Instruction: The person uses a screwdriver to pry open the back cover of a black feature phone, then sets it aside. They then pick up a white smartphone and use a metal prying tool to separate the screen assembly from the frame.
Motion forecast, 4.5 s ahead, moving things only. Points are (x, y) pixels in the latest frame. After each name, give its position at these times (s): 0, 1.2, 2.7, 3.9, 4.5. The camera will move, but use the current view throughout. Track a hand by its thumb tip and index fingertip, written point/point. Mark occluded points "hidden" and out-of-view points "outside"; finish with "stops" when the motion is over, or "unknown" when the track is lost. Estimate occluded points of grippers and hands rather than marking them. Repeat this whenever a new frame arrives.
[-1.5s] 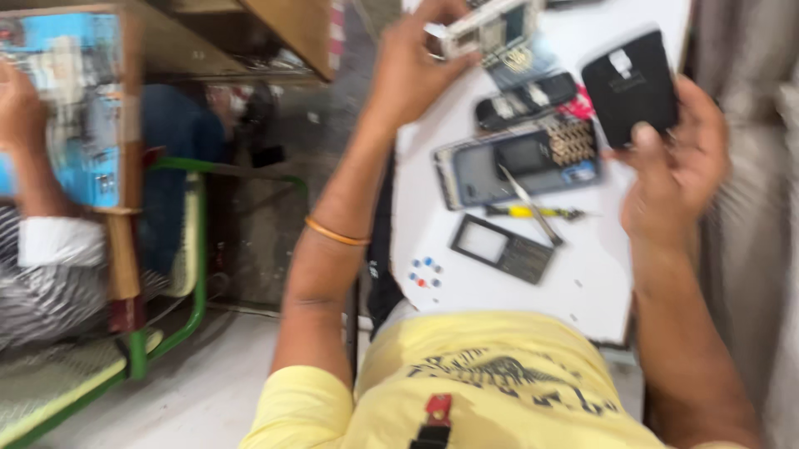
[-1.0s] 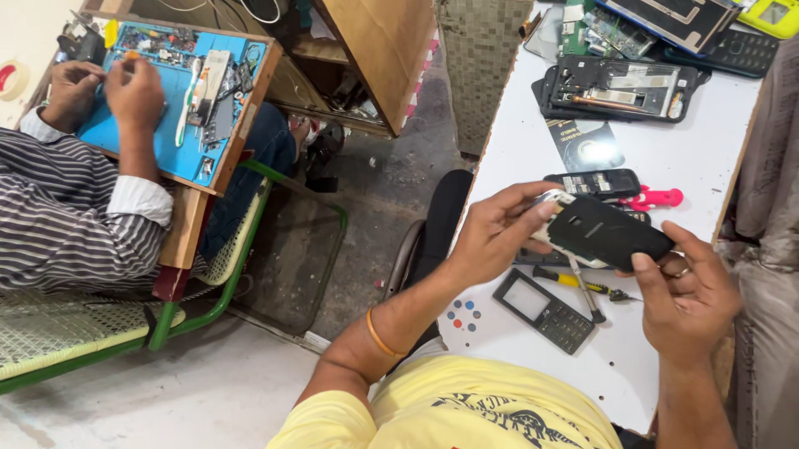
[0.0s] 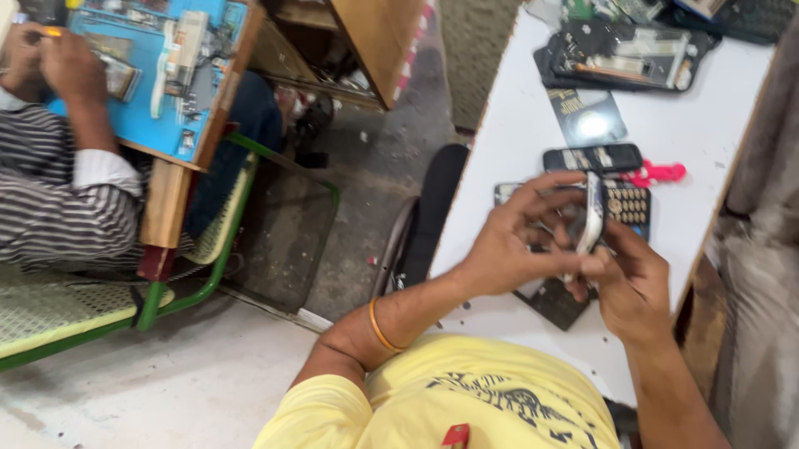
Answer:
white Samsung smartphone: (591, 224) (549, 209) (572, 198) (582, 215) (590, 225)
black Samsung back cover: (601, 222) (549, 213) (571, 201) (582, 215) (593, 218)
left hand: (586, 271)/(578, 184) (536, 200)/(560, 192) (540, 224)/(553, 228) (538, 228)/(543, 190) (543, 248)/(555, 220)
right hand: (601, 252)/(588, 221) (528, 269)/(548, 222) (569, 234)/(578, 199) (660, 225)/(633, 170) (604, 246)/(620, 205)

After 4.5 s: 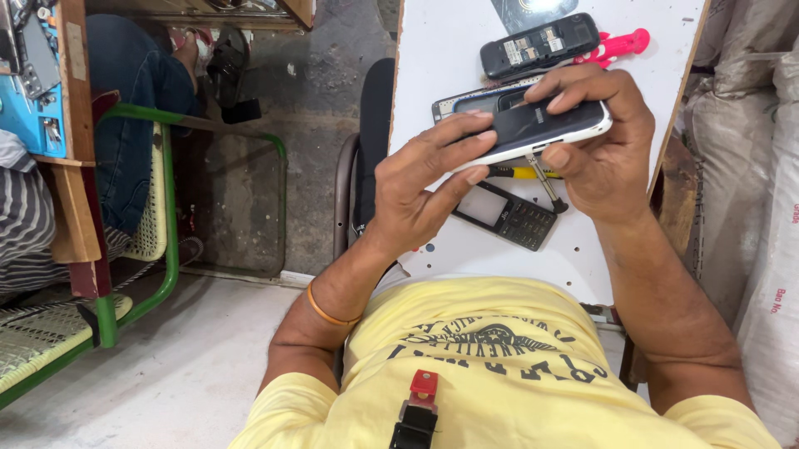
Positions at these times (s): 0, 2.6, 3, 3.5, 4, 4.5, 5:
white Samsung smartphone: (531, 133) (556, 134) (543, 140) (526, 147) (519, 146) (514, 155) (513, 155)
black Samsung back cover: (533, 125) (556, 138) (543, 144) (526, 150) (517, 148) (506, 157) (505, 159)
right hand: (548, 156)/(562, 102) (608, 135)/(562, 96) (570, 155)/(552, 113) (557, 168)/(538, 133) (525, 186)/(557, 135) (487, 215)/(530, 150) (488, 216)/(528, 158)

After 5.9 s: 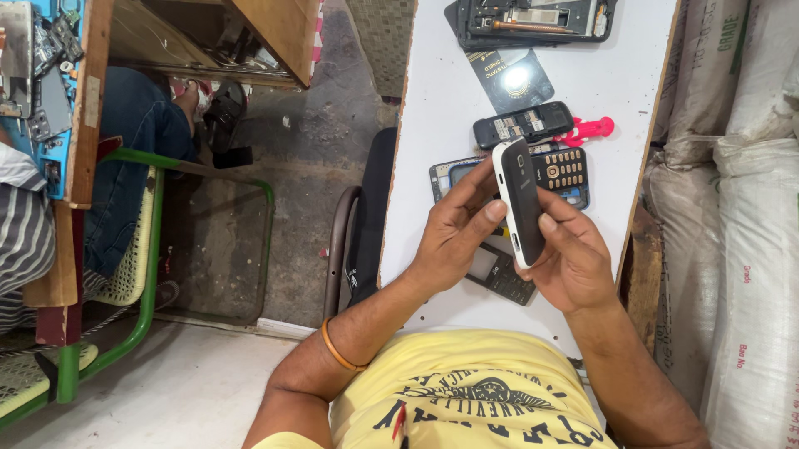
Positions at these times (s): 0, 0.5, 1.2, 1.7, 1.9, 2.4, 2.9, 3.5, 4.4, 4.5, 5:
white Samsung smartphone: (516, 203) (506, 205) (516, 204) (513, 228) (522, 236) (511, 218) (530, 238) (529, 239) (525, 240) (515, 229) (510, 239)
black Samsung back cover: (523, 202) (515, 202) (523, 209) (514, 235) (521, 248) (511, 223) (519, 234) (529, 246) (522, 247) (515, 237) (506, 244)
left hand: (498, 208)/(500, 158) (508, 225)/(492, 146) (501, 238)/(500, 180) (493, 224)/(505, 193) (506, 241)/(520, 210) (485, 217)/(495, 193) (492, 238)/(496, 209) (487, 251)/(490, 229) (498, 253)/(501, 230) (496, 251)/(499, 231) (486, 232)/(491, 203)
right hand: (551, 218)/(523, 190) (537, 229)/(514, 197) (507, 253)/(540, 185) (540, 241)/(548, 208) (553, 239)/(548, 217) (537, 235)/(533, 217) (522, 247)/(540, 229) (523, 245)/(536, 225) (527, 257)/(532, 217) (536, 250)/(535, 213) (517, 245)/(525, 220)

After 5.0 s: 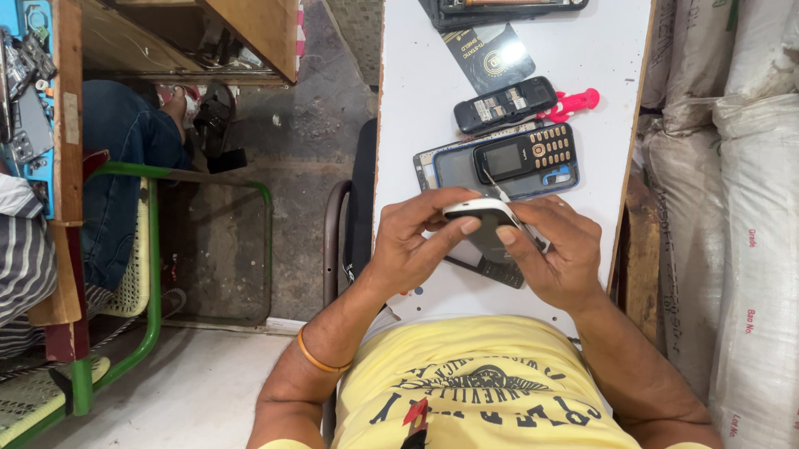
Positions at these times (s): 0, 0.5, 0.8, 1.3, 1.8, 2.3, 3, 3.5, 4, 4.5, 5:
white Samsung smartphone: (493, 227) (483, 214) (487, 220) (486, 214) (495, 209) (491, 198) (467, 222) (483, 215) (483, 213) (489, 213) (483, 206)
black Samsung back cover: (489, 233) hidden hidden hidden (495, 215) hidden hidden hidden hidden hidden hidden
left hand: (469, 222)/(472, 192) (460, 224)/(453, 188) (463, 230)/(461, 206) (449, 224)/(450, 204) (450, 215)/(455, 192) (451, 213)/(444, 156) (468, 227)/(468, 192) (469, 224)/(452, 181) (471, 223)/(463, 199) (480, 221)/(473, 202) (471, 207)/(438, 160)
right hand: (501, 233)/(508, 207) (503, 228)/(509, 207) (507, 228)/(514, 208) (527, 224)/(526, 204) (536, 212)/(538, 192) (514, 241)/(533, 232) (514, 236)/(535, 193) (529, 215)/(529, 191) (515, 219)/(517, 195) (519, 219)/(522, 198) (526, 213)/(529, 194)

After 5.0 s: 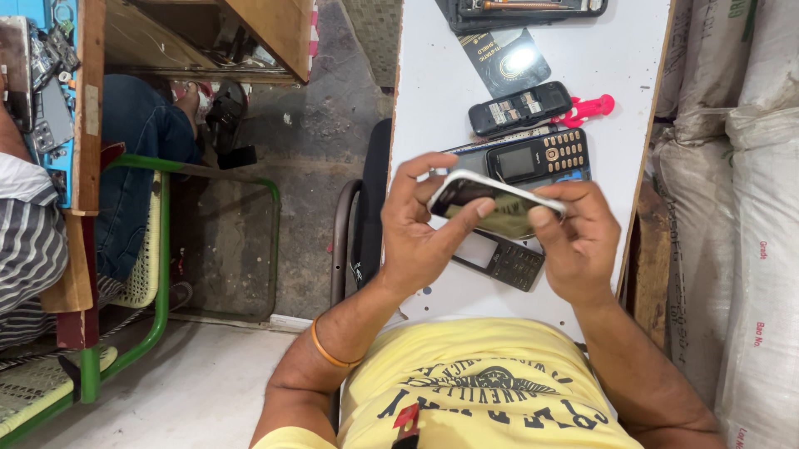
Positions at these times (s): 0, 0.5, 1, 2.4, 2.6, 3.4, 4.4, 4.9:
white Samsung smartphone: (496, 206) (494, 190) (497, 196) (520, 187) (521, 188) (496, 198) (482, 179) (486, 216)
left hand: (484, 206)/(453, 158) (493, 206)/(476, 152) (496, 210)/(491, 169) (504, 225)/(500, 169) (509, 230)/(505, 176) (467, 190)/(470, 148) (448, 172)/(445, 138) (474, 222)/(466, 199)
right hand: (538, 215)/(541, 196) (515, 223)/(507, 209) (519, 221)/(515, 220) (548, 196)/(526, 189) (544, 198)/(520, 186) (522, 222)/(517, 203) (512, 233)/(516, 191) (535, 217)/(540, 187)

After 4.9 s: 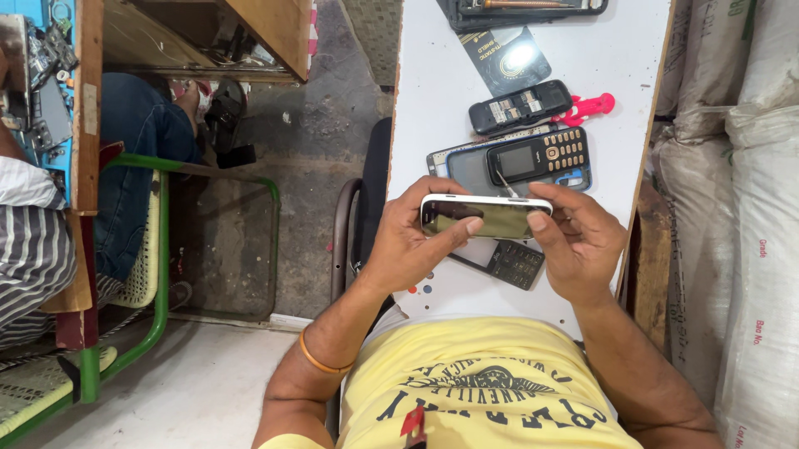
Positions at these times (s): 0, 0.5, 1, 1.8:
white Samsung smartphone: (486, 217) (478, 200) (481, 200) (482, 173)
left hand: (473, 223)/(465, 200) (468, 202)/(459, 179) (470, 201)/(457, 161) (463, 195)/(435, 132)
right hand: (535, 217)/(540, 187) (505, 233)/(536, 161) (502, 239)/(537, 162) (523, 227)/(544, 204)

